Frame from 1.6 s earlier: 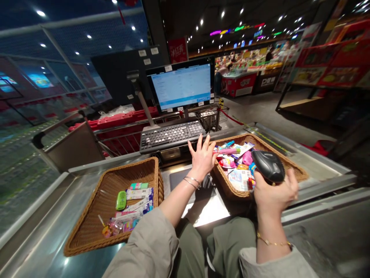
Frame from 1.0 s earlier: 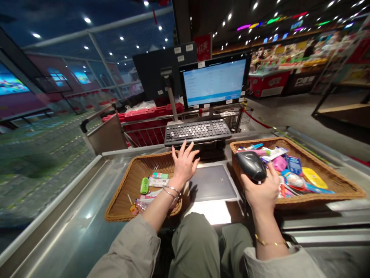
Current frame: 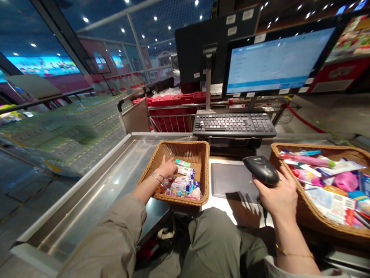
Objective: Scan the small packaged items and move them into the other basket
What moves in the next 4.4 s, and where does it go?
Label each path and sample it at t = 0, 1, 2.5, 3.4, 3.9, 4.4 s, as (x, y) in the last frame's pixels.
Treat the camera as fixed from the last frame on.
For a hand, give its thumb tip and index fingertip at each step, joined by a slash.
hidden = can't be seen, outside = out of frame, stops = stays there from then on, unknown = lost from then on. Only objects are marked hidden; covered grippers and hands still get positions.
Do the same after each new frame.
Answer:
black handheld barcode scanner: (261, 170) (277, 171) (290, 171) (248, 167) (248, 167) (250, 169)
flat pink packet: hidden (181, 176) (188, 171) (210, 146) (223, 148) (226, 148)
left hand: (173, 178)/(175, 176) (180, 171)/(178, 171) (185, 180)/(183, 170) (206, 155)/(204, 141) (217, 156)/(219, 141) (220, 155)/(221, 141)
right hand: (254, 177)/(262, 168) (266, 177)/(279, 169) (282, 178)/(296, 169) (243, 176)/(249, 171) stops

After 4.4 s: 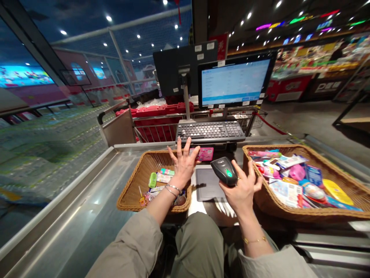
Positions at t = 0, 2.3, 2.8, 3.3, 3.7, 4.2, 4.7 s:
black handheld barcode scanner: (224, 171) hidden hidden hidden (246, 168) (232, 168) (234, 168)
flat pink packet: (205, 154) (309, 167) (300, 180) stops
left hand: (200, 161)/(199, 148) (290, 173)/(301, 153) (272, 169)/(274, 150) (220, 168)/(219, 153) (175, 166)/(175, 158) (165, 185)/(167, 178) (160, 191)/(163, 188)

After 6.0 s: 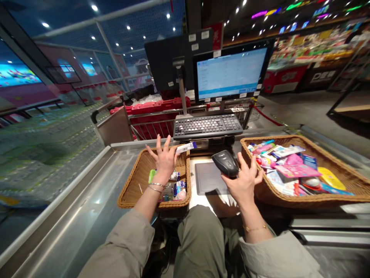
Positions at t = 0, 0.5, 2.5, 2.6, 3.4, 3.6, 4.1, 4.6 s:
black handheld barcode scanner: (225, 163) (224, 164) hidden (323, 168) (346, 174) (335, 172) (277, 162) (239, 160)
white stick packet with blue end: (186, 147) (204, 145) (245, 144) (250, 145) (288, 162) stops
left hand: (177, 154)/(178, 150) (195, 152)/(196, 148) (233, 148)/(234, 143) (241, 147)/(241, 143) (275, 152)/(279, 138) (262, 152)/(264, 138) (210, 157)/(210, 144) (168, 162)/(171, 154)

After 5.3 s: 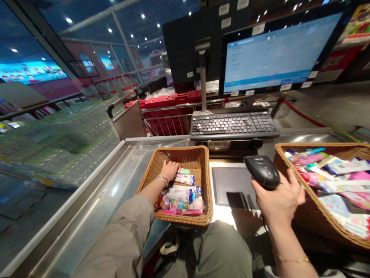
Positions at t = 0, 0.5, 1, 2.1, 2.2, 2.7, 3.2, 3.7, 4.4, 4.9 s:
black handheld barcode scanner: (262, 171) (264, 171) (267, 174) (263, 176) (262, 177) (260, 178) (261, 180) (285, 181) (363, 190) outside
green and teal gum pack: (183, 171) (183, 168) (189, 157) (243, 152) (243, 152) (242, 151) (242, 151) (246, 152) (279, 150) (315, 155)
left hand: (177, 174)/(177, 168) (179, 169)/(178, 166) (180, 157)/(183, 152) (231, 160)/(233, 148) (230, 160)/(232, 147) (231, 160)/(233, 147) (231, 159)/(233, 147) (232, 158)/(237, 148) (264, 158)/(271, 145) (297, 159)/(309, 147)
right hand: (254, 176)/(264, 168) (257, 178)/(267, 169) (261, 183)/(271, 171) (260, 187)/(264, 182) (259, 187)/(263, 182) (256, 188)/(262, 182) (259, 189)/(264, 180) (280, 190)/(289, 179) (343, 194)/outside outside

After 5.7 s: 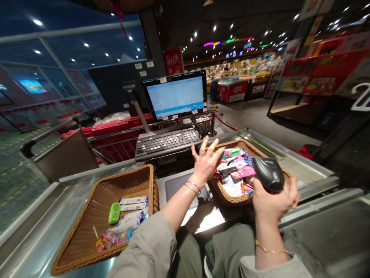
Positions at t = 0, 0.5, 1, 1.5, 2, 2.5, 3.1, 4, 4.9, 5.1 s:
black handheld barcode scanner: (268, 173) (263, 172) (231, 171) (197, 176) (195, 177) (194, 178) (194, 178) (190, 180) (186, 181) (185, 182)
green and teal gum pack: (231, 153) (236, 163) stops
white stick packet with blue end: (134, 200) (134, 200) (134, 200) (134, 200) (134, 200) (134, 200) (138, 204) (130, 183) (168, 166) (168, 165)
left hand: (222, 159)/(224, 149) (223, 163)/(218, 147) (201, 176)/(193, 158) (149, 189)/(147, 176) (130, 200)/(136, 195) (131, 205)/(132, 209) (132, 202)/(135, 202) (126, 186)/(128, 182) (164, 171)/(164, 166) (164, 170)/(164, 165)
right hand: (252, 176)/(270, 176) (250, 176)/(266, 175) (220, 178)/(236, 170) (189, 184)/(201, 172) unknown

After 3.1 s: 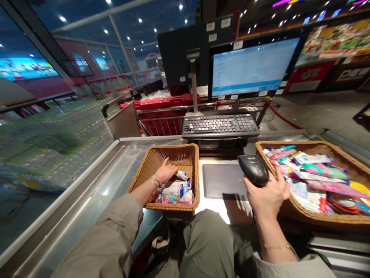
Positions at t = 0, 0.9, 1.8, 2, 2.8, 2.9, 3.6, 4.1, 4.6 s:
black handheld barcode scanner: (253, 169) (248, 169) (243, 170) (243, 170) (262, 170) (271, 172) (349, 184) outside (366, 190)
white stick packet with blue end: (182, 175) (185, 154) (230, 147) (229, 147) (238, 144) (242, 144) (282, 145) (293, 146) (308, 141)
left hand: (173, 171)/(175, 173) (175, 156)/(177, 153) (216, 152)/(216, 147) (216, 151)/(216, 146) (222, 150)/(222, 145) (226, 149)/(226, 144) (262, 151)/(261, 146) (271, 151)/(272, 147) (293, 148)/(284, 133)
right hand: (245, 175)/(256, 167) (243, 176)/(253, 165) (241, 178)/(247, 168) (242, 178)/(247, 167) (256, 178)/(273, 163) (263, 178)/(283, 165) (325, 185)/(350, 187) (344, 191)/(367, 194) (340, 191)/(369, 193)

